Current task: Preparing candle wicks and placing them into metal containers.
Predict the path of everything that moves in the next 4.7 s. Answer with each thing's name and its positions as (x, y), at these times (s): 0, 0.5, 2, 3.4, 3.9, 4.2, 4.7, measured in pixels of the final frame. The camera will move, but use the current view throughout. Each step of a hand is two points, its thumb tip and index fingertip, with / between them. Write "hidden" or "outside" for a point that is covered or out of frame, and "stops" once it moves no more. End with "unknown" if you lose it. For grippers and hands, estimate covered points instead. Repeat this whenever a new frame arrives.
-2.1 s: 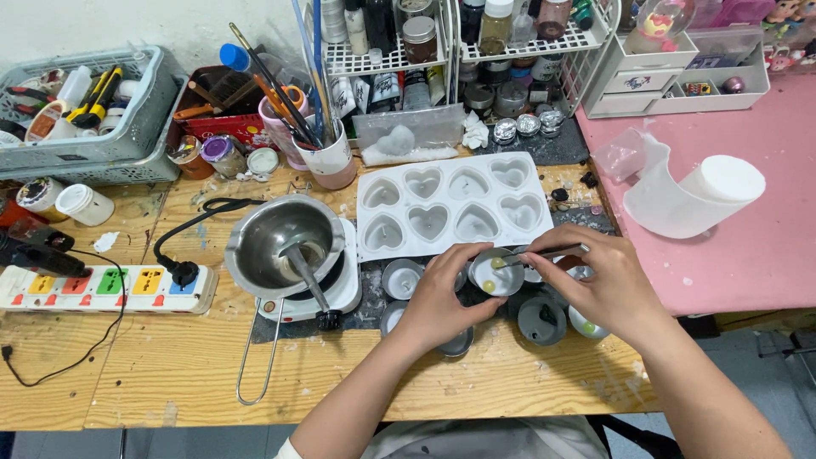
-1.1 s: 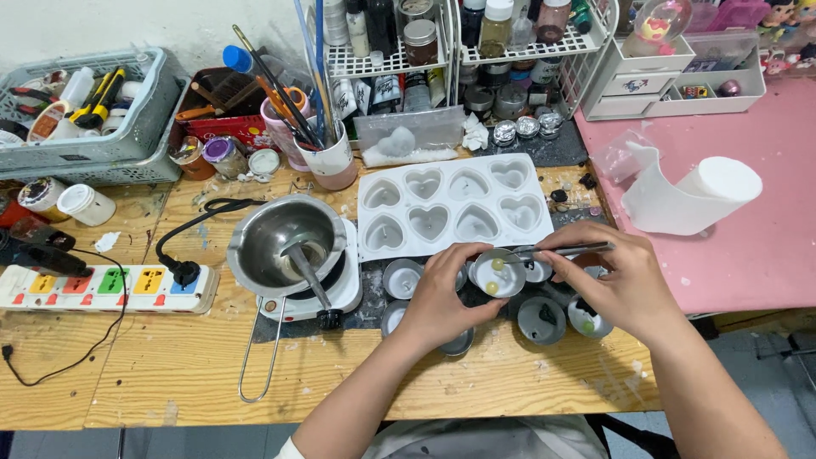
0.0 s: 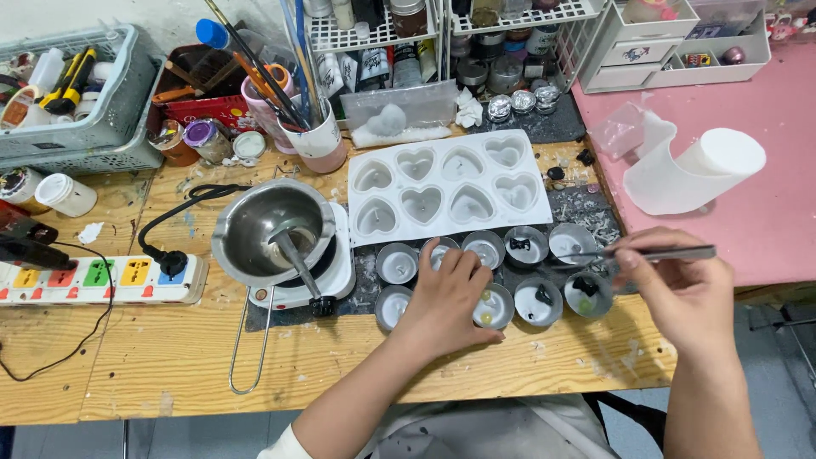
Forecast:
metal tweezers: (640, 254) (531, 309) (535, 304) (536, 303) (531, 309) (538, 305) (638, 268)
left hand: (496, 341)/(485, 276) (499, 340)/(481, 276) (500, 339)/(481, 276) (501, 338)/(481, 276) (500, 337)/(482, 277) (501, 337)/(482, 275) (481, 273)/(465, 246)
right hand: (623, 258)/(622, 249) (523, 316)/(524, 302) (522, 308)/(525, 298) (526, 306)/(521, 298) (521, 314)/(522, 303) (530, 312)/(530, 299) (633, 260)/(630, 255)

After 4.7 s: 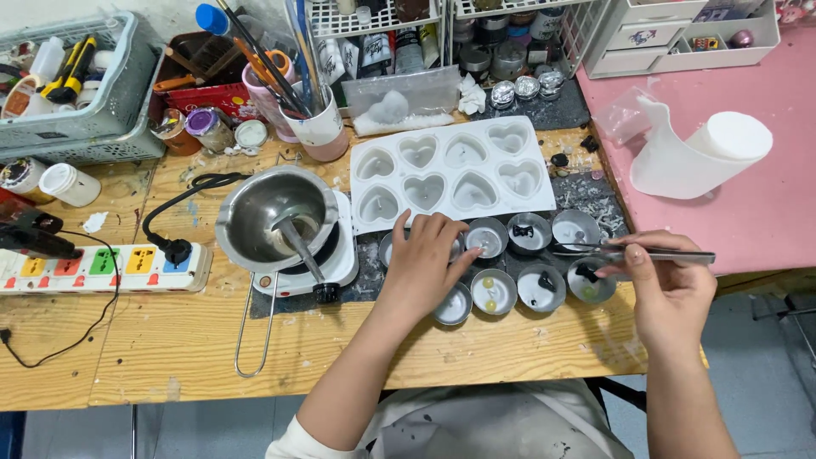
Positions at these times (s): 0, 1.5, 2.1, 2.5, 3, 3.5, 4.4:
metal tweezers: (637, 254) (468, 295) (522, 221) (564, 170) (640, 121) (618, 131) (617, 127)
metal candle tin with wick: (450, 303) (452, 302) (485, 234) (479, 226) (485, 234) (486, 238) (480, 234)
small black bow decoration: (590, 144) (590, 144) (590, 144) (590, 144) (590, 144) (590, 144) (567, 133)
left hand: (481, 260)/(464, 234) (451, 268)/(436, 223) (464, 264)/(470, 204) (484, 259)/(468, 200) (488, 268)/(473, 208) (491, 269)/(476, 211) (484, 266)/(469, 208)
right hand: (633, 245)/(630, 240) (453, 333)/(460, 277) (489, 271)/(485, 206) (548, 196)/(534, 166) (624, 114)/(621, 124) (600, 125)/(618, 127) (598, 121)/(601, 128)

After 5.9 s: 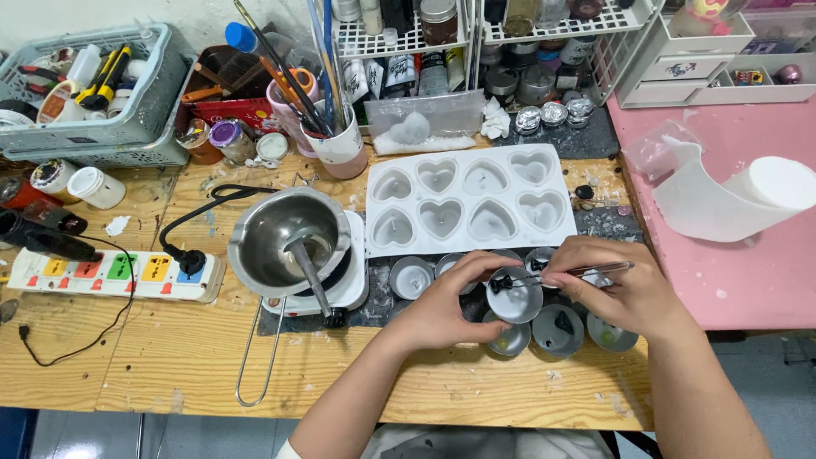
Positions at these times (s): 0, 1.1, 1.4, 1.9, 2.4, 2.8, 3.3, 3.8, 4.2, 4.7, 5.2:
metal tweezers: (570, 273) (568, 276) (566, 276) (726, 195) (652, 169) (602, 169) (601, 170) (616, 168) (632, 260) (580, 285) (549, 287)
metal candle tin with wick: (514, 295) (512, 292) (514, 294) (509, 285) (510, 287) (513, 293) (512, 292) (504, 281) (495, 269) stops
small black bow decoration: (501, 283) (498, 279) (501, 282) (494, 275) (497, 278) (498, 283) (497, 282) (490, 273) (479, 262) stops
left hand: (501, 332)/(519, 265) (498, 328)/(519, 262) (500, 330)/(519, 265) (502, 324)/(507, 260) (505, 324)/(510, 260) (505, 329)/(510, 264) (506, 328)/(510, 263) (502, 318)/(501, 255) (494, 305)/(486, 240) stops
right hand: (554, 282)/(550, 274) (550, 282)/(547, 274) (546, 283)/(543, 276) (708, 193)/(689, 198) (644, 174)/(646, 167) (596, 175)/(602, 165) (593, 173)/(596, 167) (610, 174)/(610, 167) (606, 256)/(605, 243) (573, 294)/(566, 273) (549, 300)/(533, 274)

